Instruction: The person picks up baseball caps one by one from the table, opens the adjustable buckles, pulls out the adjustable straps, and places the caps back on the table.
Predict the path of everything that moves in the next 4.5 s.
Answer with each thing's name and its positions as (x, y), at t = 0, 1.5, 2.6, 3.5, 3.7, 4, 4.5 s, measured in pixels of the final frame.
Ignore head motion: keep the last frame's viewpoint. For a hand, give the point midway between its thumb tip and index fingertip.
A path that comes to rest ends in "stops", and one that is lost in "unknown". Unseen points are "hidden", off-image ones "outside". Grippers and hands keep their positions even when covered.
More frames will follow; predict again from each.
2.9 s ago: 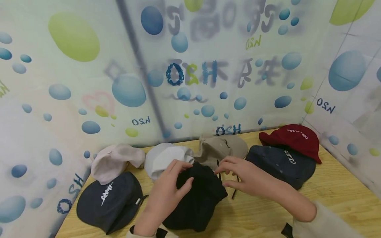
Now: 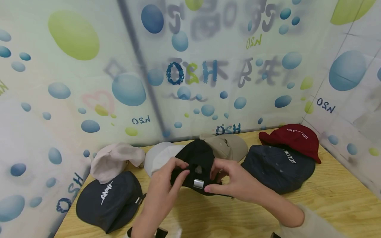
left hand: (185, 169) (195, 181) (188, 181) (194, 184) (192, 187) (191, 190) (169, 179)

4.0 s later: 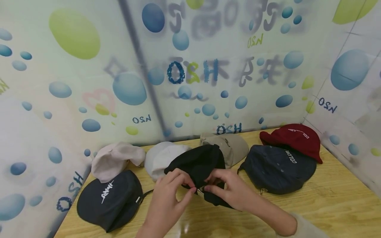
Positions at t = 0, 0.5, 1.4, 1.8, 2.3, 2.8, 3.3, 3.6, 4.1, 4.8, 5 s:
black baseball cap: (198, 165) (192, 165) (188, 166) (190, 181) (193, 189) (198, 184) (203, 187) (202, 191) stops
left hand: (191, 189) (169, 178) (174, 188) (178, 208) (185, 224) (204, 217) (204, 221) (167, 201) (126, 187) (125, 190) (117, 183)
right hand: (202, 187) (207, 188) (208, 183) (214, 189) (217, 196) (224, 177) (231, 167) (231, 170) (231, 173) stops

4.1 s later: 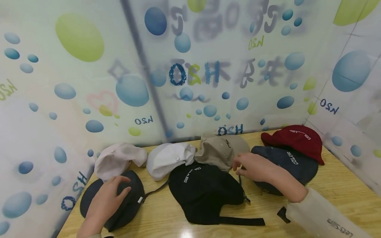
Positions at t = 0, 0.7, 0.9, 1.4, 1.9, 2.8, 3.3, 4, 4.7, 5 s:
navy cap with white script: (113, 198) (113, 199) (119, 198) (124, 189) (138, 175) (183, 171) (189, 170) (183, 164) (179, 163) (179, 163)
left hand: (128, 187) (128, 190) (119, 183) (107, 168) (119, 149) (176, 142) (178, 143) (192, 184) (188, 178) (186, 178)
right hand: (232, 174) (230, 174) (229, 173) (226, 173) (209, 170) (198, 180) (205, 175) (199, 170) (195, 177) (196, 179)

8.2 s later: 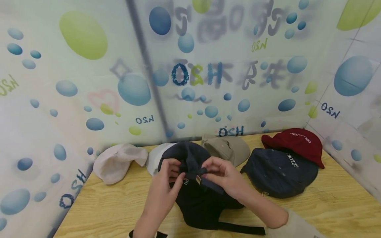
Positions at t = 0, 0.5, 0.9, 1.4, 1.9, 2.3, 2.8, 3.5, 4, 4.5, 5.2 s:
navy cap with white script: (188, 162) (188, 157) (187, 157) (186, 172) (186, 177) (188, 180) (182, 178) (144, 183) (128, 196) (125, 207) (114, 207)
left hand: (181, 168) (164, 164) (158, 164) (163, 154) (179, 144) (181, 150) (178, 143) (129, 149) (112, 172) (121, 187) (120, 186)
right hand: (199, 172) (205, 169) (208, 167) (209, 166) (208, 169) (210, 168) (216, 163) stops

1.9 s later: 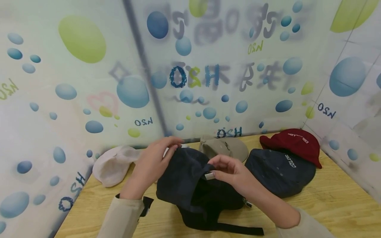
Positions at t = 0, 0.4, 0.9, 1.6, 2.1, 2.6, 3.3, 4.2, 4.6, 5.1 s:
navy cap with white script: (184, 177) (185, 180) (180, 178) (143, 183) (127, 196) (124, 208) (113, 208) (103, 210) stops
white baseball cap: (153, 155) (153, 155) (153, 155) (153, 155) (153, 155) (153, 155) (153, 155) (173, 157) (176, 156) (171, 153)
left hand: (178, 145) (179, 151) (175, 144) (128, 150) (110, 174) (120, 189) (119, 188) (174, 161) (171, 156) (158, 140)
right hand: (206, 169) (208, 168) (214, 163) (213, 162) (214, 163) (213, 164) (213, 163) (212, 163) (214, 164) (215, 163)

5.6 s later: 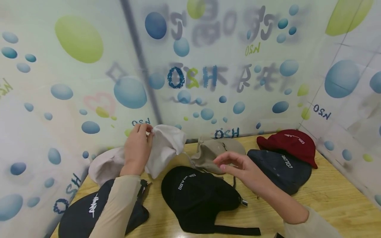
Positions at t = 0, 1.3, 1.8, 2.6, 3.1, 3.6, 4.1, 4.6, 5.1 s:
white baseball cap: (163, 147) (184, 156) (187, 156) (186, 160) (188, 163) (188, 156) (182, 149) (179, 145) (179, 144)
left hand: (149, 131) (168, 127) (175, 130) (179, 135) (178, 137) (181, 153) (190, 172) (186, 169) (190, 167)
right hand: (214, 164) (206, 159) (205, 167) (204, 172) (206, 164) (200, 153) (197, 150) (194, 154) (193, 155)

